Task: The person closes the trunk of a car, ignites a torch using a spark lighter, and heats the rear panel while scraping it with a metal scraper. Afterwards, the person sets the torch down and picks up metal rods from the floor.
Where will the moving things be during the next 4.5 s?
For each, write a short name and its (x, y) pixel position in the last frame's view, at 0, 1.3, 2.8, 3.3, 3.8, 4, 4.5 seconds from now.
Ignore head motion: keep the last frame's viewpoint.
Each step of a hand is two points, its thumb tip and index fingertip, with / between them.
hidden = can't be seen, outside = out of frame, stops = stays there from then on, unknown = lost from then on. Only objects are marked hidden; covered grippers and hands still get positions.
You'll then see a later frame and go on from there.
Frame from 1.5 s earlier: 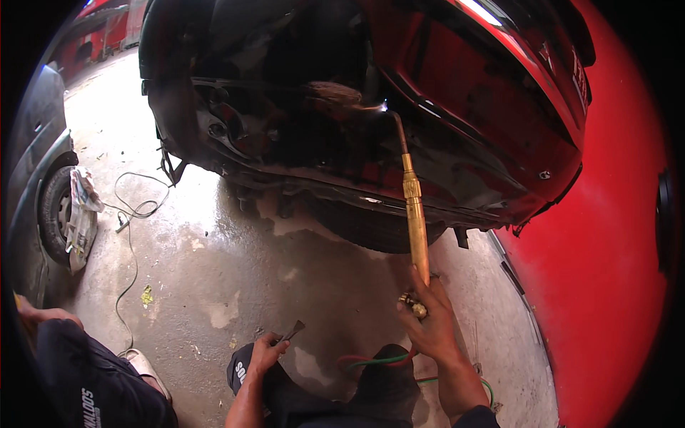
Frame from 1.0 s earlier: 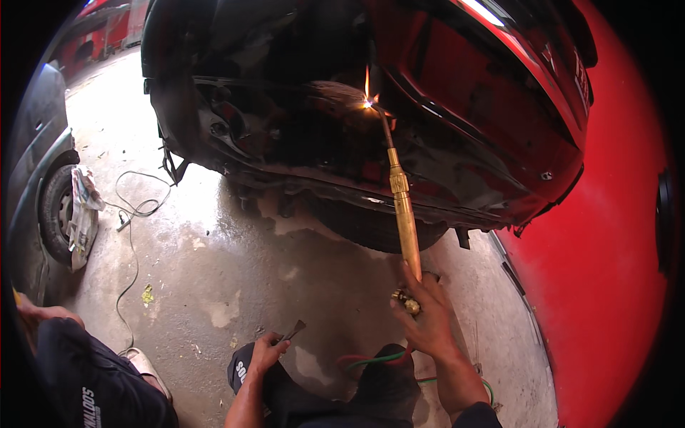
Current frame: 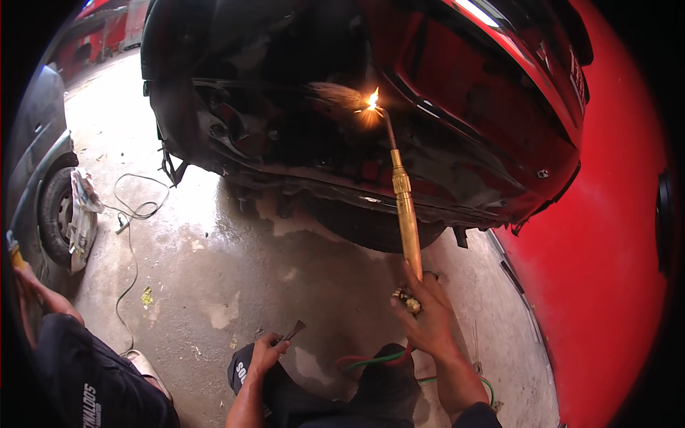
brass gas torch with hoses: (406, 211) (397, 208) (411, 216) (402, 220) (401, 344) (398, 349) (394, 355)
flat metal scraper: (292, 332) (292, 332) (290, 333) (280, 301) (325, 108) (341, 109) (334, 106)
left hand: (288, 344)/(283, 341) (288, 344)/(283, 341) (286, 343)/(282, 342) (274, 313)/(272, 311) (324, 120)/(314, 116) (328, 117)/(316, 112) (319, 116)/(306, 108)
right hand: (397, 302)/(405, 263) (390, 299)/(397, 261) (398, 306)/(408, 267) (398, 318)/(406, 278) (416, 376)/(408, 371) (413, 373)/(401, 375) (412, 364)/(396, 372)

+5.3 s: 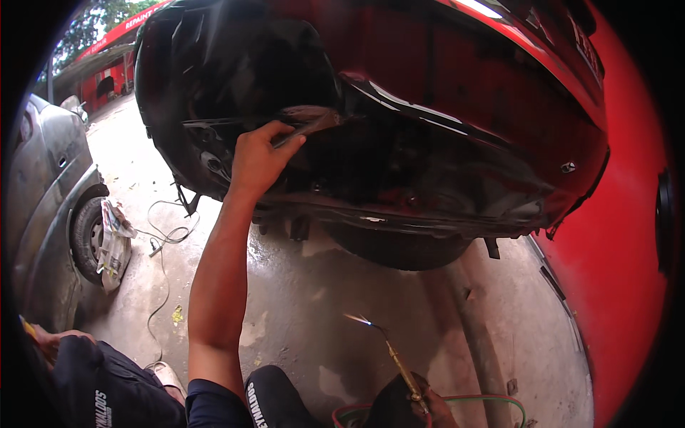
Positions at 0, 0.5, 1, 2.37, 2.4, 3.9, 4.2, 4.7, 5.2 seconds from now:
flat metal scraper: (312, 127) (348, 129) (322, 129) (344, 128) (349, 130) (323, 133) (315, 126) (283, 123) (315, 125)
left hand: (306, 138)/(294, 129) (334, 139)/(322, 127) (318, 138)/(307, 127) (325, 142)/(315, 130) (331, 142)/(321, 129) (324, 143)/(309, 137) (312, 136)/(297, 131) (282, 131)/(267, 127) (304, 139)/(290, 131)

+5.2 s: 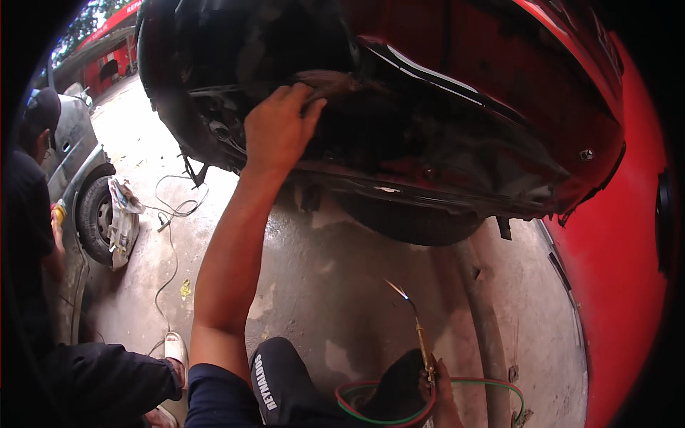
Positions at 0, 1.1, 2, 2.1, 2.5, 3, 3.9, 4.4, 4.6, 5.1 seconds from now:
flat metal scraper: (330, 90) (333, 94) (308, 95) (286, 99) (316, 96) (359, 99) (356, 101) (372, 99) (363, 104) (306, 99)
left hand: (318, 104)/(303, 97) (320, 104)/(304, 96) (303, 107)/(287, 100) (288, 109)/(273, 105) (315, 106)/(299, 102) (355, 111)/(337, 104) (359, 112)/(342, 107) (365, 112)/(346, 107) (365, 114)/(347, 107) (306, 110)/(289, 108)

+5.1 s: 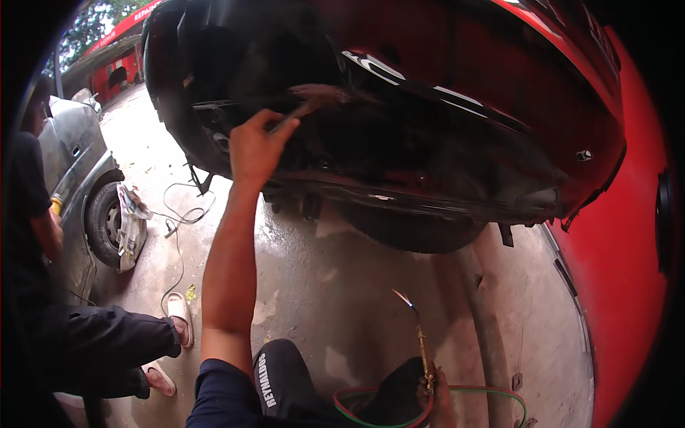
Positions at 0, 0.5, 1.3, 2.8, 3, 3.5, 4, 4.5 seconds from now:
flat metal scraper: (299, 112) (282, 106) (311, 109) (316, 110) (293, 111) (336, 107) (299, 113) (300, 106)
left hand: (298, 123)/(283, 122) (281, 118)/(263, 117) (311, 119)/(295, 114) (309, 122)/(291, 118) (298, 119)/(282, 117) (332, 119)/(315, 116) (303, 123)/(287, 122) (305, 116)/(289, 116)

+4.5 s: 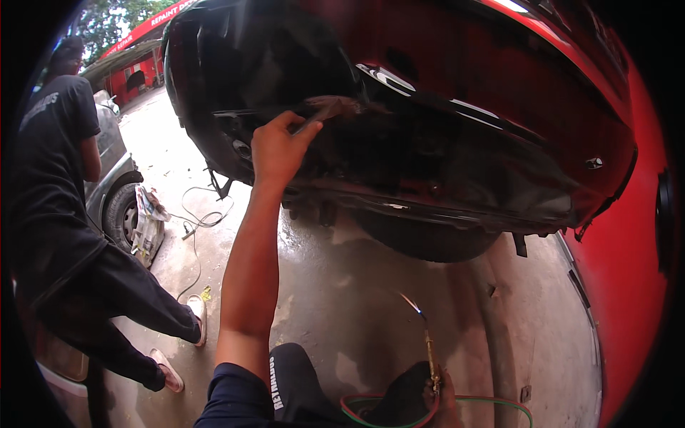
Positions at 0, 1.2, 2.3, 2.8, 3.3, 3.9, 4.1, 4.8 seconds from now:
brass gas torch with hoses: (431, 356) (528, 405) hidden hidden hidden (540, 362) (531, 367) (540, 380)
flat metal scraper: (320, 116) (229, 402) (539, 381) (587, 320) (581, 314) (509, 355) (504, 355) (511, 378)
left hand: (325, 125)/(309, 125) (230, 410)/(215, 417) (499, 392)/(479, 405) (559, 337)/(549, 347) (569, 329)/(557, 334) (494, 372)/(488, 371) (484, 361)/(481, 360) (493, 371)/(488, 367)
right hand: (447, 370)/(436, 367) outside/(514, 418) unknown

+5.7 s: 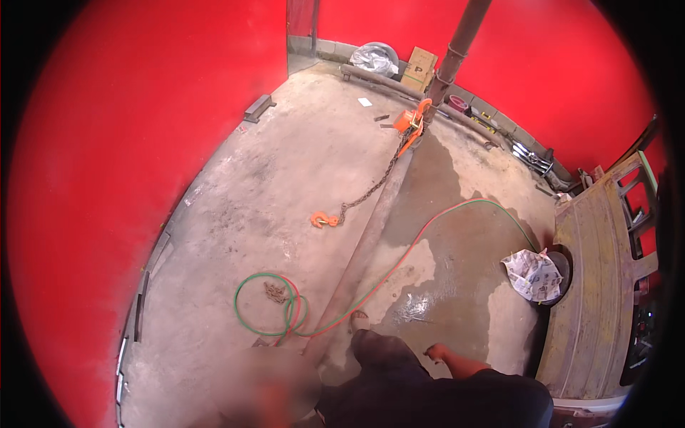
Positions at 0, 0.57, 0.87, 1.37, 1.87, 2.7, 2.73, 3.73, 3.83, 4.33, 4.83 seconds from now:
thin bent metal rods: hidden hidden hidden hidden hidden (412, 101) (412, 101) (386, 115) (384, 116) (380, 79) (382, 67)
left hand: (278, 380)/(272, 373) (265, 320)/(259, 319) (277, 293)/(277, 298) (281, 109)/(277, 109) (300, 120)/(299, 123) (389, 102)/(390, 102) (389, 105)/(390, 105) (378, 115)/(379, 114) (375, 117)/(375, 116) (365, 91)/(365, 93) (373, 64)/(372, 66)
right hand: (420, 355)/(421, 353) (426, 289)/(425, 294) (428, 260)/(424, 266) (397, 191)/(396, 199) (392, 112)/(391, 118) (370, 97)/(376, 107) (370, 98)/(376, 108) (373, 97)/(378, 103) (373, 97)/(378, 103) (371, 97)/(374, 103) (387, 77)/(384, 79)

